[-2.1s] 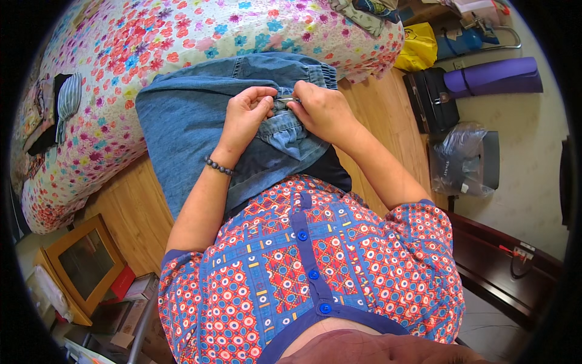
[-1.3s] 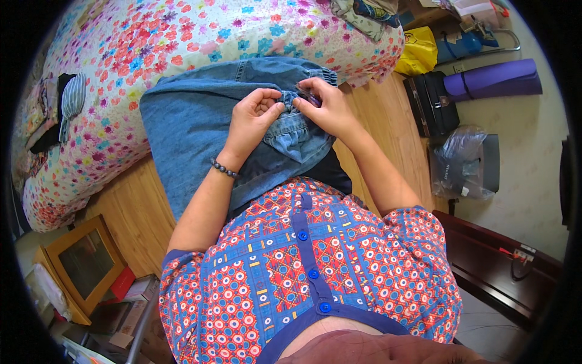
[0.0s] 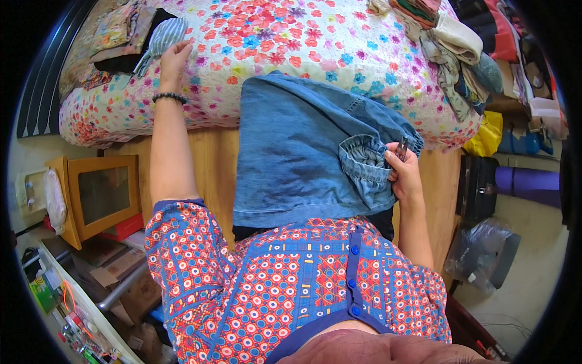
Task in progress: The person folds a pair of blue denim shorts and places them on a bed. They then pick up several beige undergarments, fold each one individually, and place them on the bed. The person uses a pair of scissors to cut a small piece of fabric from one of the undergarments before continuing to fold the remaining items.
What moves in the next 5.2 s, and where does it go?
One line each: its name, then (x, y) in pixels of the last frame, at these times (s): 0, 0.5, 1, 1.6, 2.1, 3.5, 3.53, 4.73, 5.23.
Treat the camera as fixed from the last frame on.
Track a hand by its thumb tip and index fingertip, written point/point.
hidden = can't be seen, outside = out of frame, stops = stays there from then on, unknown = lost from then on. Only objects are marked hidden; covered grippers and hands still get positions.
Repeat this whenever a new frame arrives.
blue denim pants: (309, 150) (319, 153) (327, 147) (332, 142) (339, 142) (316, 148) (319, 149) (383, 146) (389, 145)
purple thread snips: (401, 150) (403, 158) (408, 160) (404, 156) (430, 146) (342, 108) (350, 119) (353, 196) (353, 207)
left hand: (186, 43)/(186, 42) (229, 64)/(224, 54) (359, 159)/(367, 143) (361, 164)/(372, 150) (377, 177)/(386, 165) (247, 138)/(254, 117) (254, 137)/(261, 113) (347, 85)/(346, 84) (358, 57)/(360, 59)
right hand: (386, 152)/(388, 149) (387, 160)/(396, 154) (397, 155)/(406, 157) (391, 147)/(395, 151) (424, 142)/(418, 145) (338, 111)/(342, 89) (347, 116)/(351, 93) (361, 194)/(358, 183) (359, 205)/(361, 203)

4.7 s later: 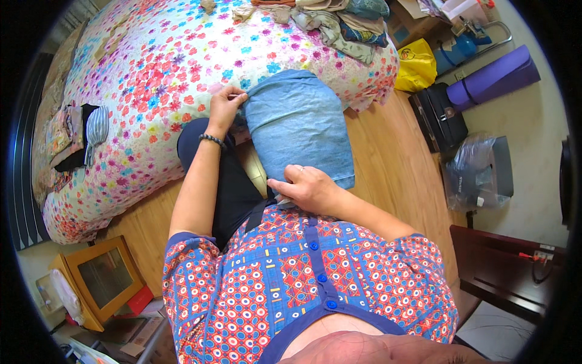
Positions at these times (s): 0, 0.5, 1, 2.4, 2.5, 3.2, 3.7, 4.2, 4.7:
purple thread snips: (286, 192) (294, 202) hidden (299, 154) (299, 156) (298, 154) (318, 137) (334, 123) (346, 113)
left hand: (246, 95)/(246, 94) (240, 67)/(244, 67) (297, 64)/(292, 61) (284, 47)/(276, 53) (291, 59)/(282, 57) (299, 73)/(282, 70) (296, 68)/(288, 71) (297, 81)/(289, 81) (272, 132)/(274, 127)
right hand: (293, 186)/(283, 177) (299, 197)/(299, 194) (310, 137)/(299, 120) (305, 146)/(291, 131) (305, 146)/(292, 131) (303, 145)/(290, 130) (304, 145)/(289, 130) (325, 170)/(317, 149) (341, 113)/(334, 110)

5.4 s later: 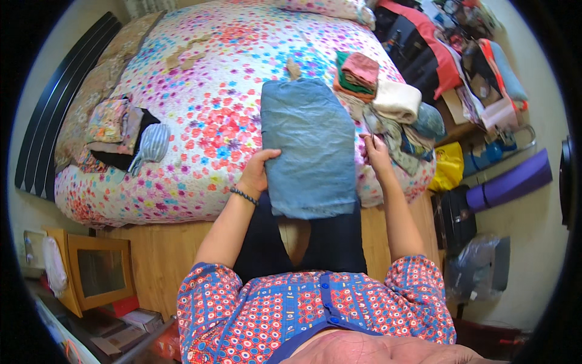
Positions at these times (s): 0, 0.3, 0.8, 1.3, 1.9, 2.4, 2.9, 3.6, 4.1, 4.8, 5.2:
blue denim pants: (309, 147) (282, 147) (279, 155) (265, 181) (262, 153) (292, 51) (285, 52) stops
purple thread snips: (371, 143) (343, 131) (336, 136) stops
beige nylon sock: (175, 58) (175, 58) (175, 58) (175, 58) (175, 58) (175, 58) (159, 50) (226, 96) stops
beige nylon sock: (191, 62) (191, 62) (191, 62) (191, 62) (191, 62) (191, 62) (191, 62) (188, 50) (220, 80) (252, 151) (249, 149)
crumpled beige nylon sock: (294, 69) (294, 69) (294, 69) (294, 69) (294, 69) (294, 69) (272, 68) (249, 78) (245, 82) stops
left hand: (280, 156)/(290, 150) (261, 149)/(263, 145) (252, 150)/(265, 140) (233, 194)/(239, 166) (198, 155)/(193, 134) (179, 80)/(173, 70) (170, 64)/(165, 59) (194, 58)/(194, 55) (220, 79)/(221, 70) (220, 141)/(221, 129) (227, 171)/(230, 166)
right hand: (366, 139)/(361, 140) (342, 137)/(349, 127) (318, 140)/(297, 150) (318, 179)/(299, 170) (301, 144)/(296, 130) (292, 55)/(291, 58) (275, 80)/(273, 74) (252, 83)/(254, 76) (232, 89)/(229, 78) (305, 139)/(307, 130) (332, 147)/(340, 138)

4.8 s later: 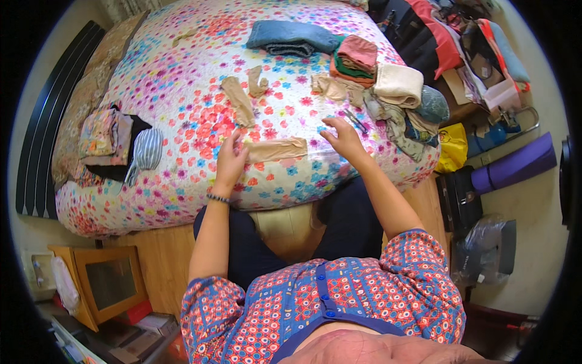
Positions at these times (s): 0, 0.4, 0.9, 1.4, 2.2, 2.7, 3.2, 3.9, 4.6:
beige nylon sock: (184, 37) (184, 37) (184, 37) (191, 37) (207, 37) (304, 208) (336, 216) (334, 219) (339, 212)
left hand: (244, 146)/(242, 133) (256, 174)/(257, 168) (270, 197)/(276, 191) (248, 186)/(264, 184) (258, 189)/(270, 180) (306, 193)/(306, 185) (305, 212)/(306, 206) (307, 213)/(310, 207) (296, 200)/(301, 200)
right hand: (326, 131)/(327, 121) (355, 131)/(362, 121) (274, 91)/(269, 72) (198, 49)/(198, 40) (217, 23)/(212, 24) (316, 173)/(307, 172) (365, 196)/(362, 188) (365, 209)/(364, 205) (383, 202)/(382, 200)

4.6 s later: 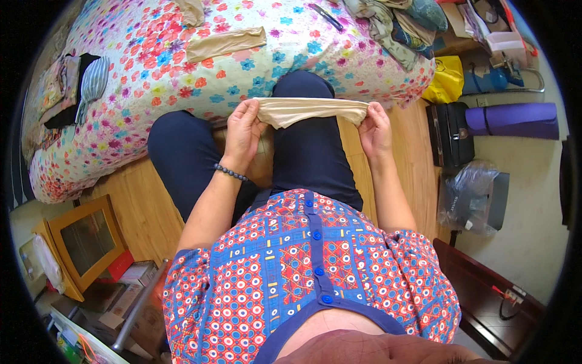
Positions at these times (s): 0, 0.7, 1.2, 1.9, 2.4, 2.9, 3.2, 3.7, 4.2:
beige nylon sock: (311, 110) (283, 120) (256, 127) (264, 121) (261, 122) (230, 126) (264, 122) (274, 129) (300, 119)
left hand: (254, 101)/(261, 101) (286, 119)/(289, 115) (256, 126)/(251, 118) (265, 123)/(252, 101) (261, 122)/(245, 102) (237, 110)/(227, 97) (255, 120)/(268, 110) (248, 129)/(284, 116) (237, 115)/(246, 114)
right hand: (370, 106)/(369, 105) (296, 121)/(293, 117) (270, 121)/(264, 111) (269, 113)/(270, 102) (271, 113)/(267, 104) (248, 141)/(249, 137) (264, 100)/(263, 110) (285, 100)/(282, 104) (366, 88)/(359, 91)

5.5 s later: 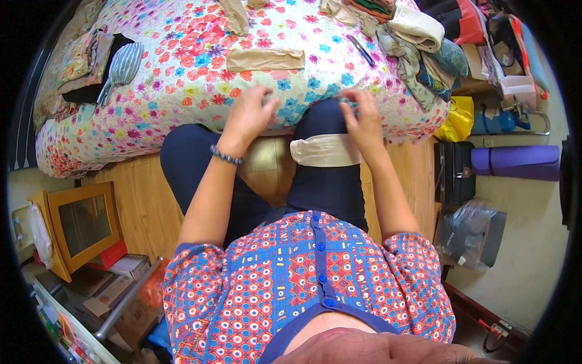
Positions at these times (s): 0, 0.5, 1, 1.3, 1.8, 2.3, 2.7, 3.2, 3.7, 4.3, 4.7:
purple thread snips: (361, 50) (361, 50) (361, 50) (361, 50) (361, 50) (356, 45) (276, 35) (260, 38) (255, 50) stops
beige nylon sock: (235, 15) (230, 7) (258, 80) (281, 114) (277, 162) (281, 102) (252, 80) (254, 70) (251, 72) (256, 75) (256, 76)
left hand: (273, 101)/(266, 95) (240, 65)/(239, 60) (252, 60)/(260, 54) (252, 83)/(270, 74) (258, 125)/(272, 112) (277, 76)/(285, 77) (242, 42)/(244, 43) (238, 37)/(241, 37) (225, 34)/(233, 36) (237, 36)/(243, 43) (240, 34)/(244, 42)
right hand: (344, 103)/(349, 96) (242, 47)/(238, 38) (297, 134)/(287, 123) (325, 161)/(322, 158) (314, 200)/(306, 180) (350, 52)/(362, 44) (281, 22)/(275, 22) (250, 47)/(256, 41) (256, 36)/(246, 48) (253, 42)/(246, 52) (253, 40)/(248, 50)

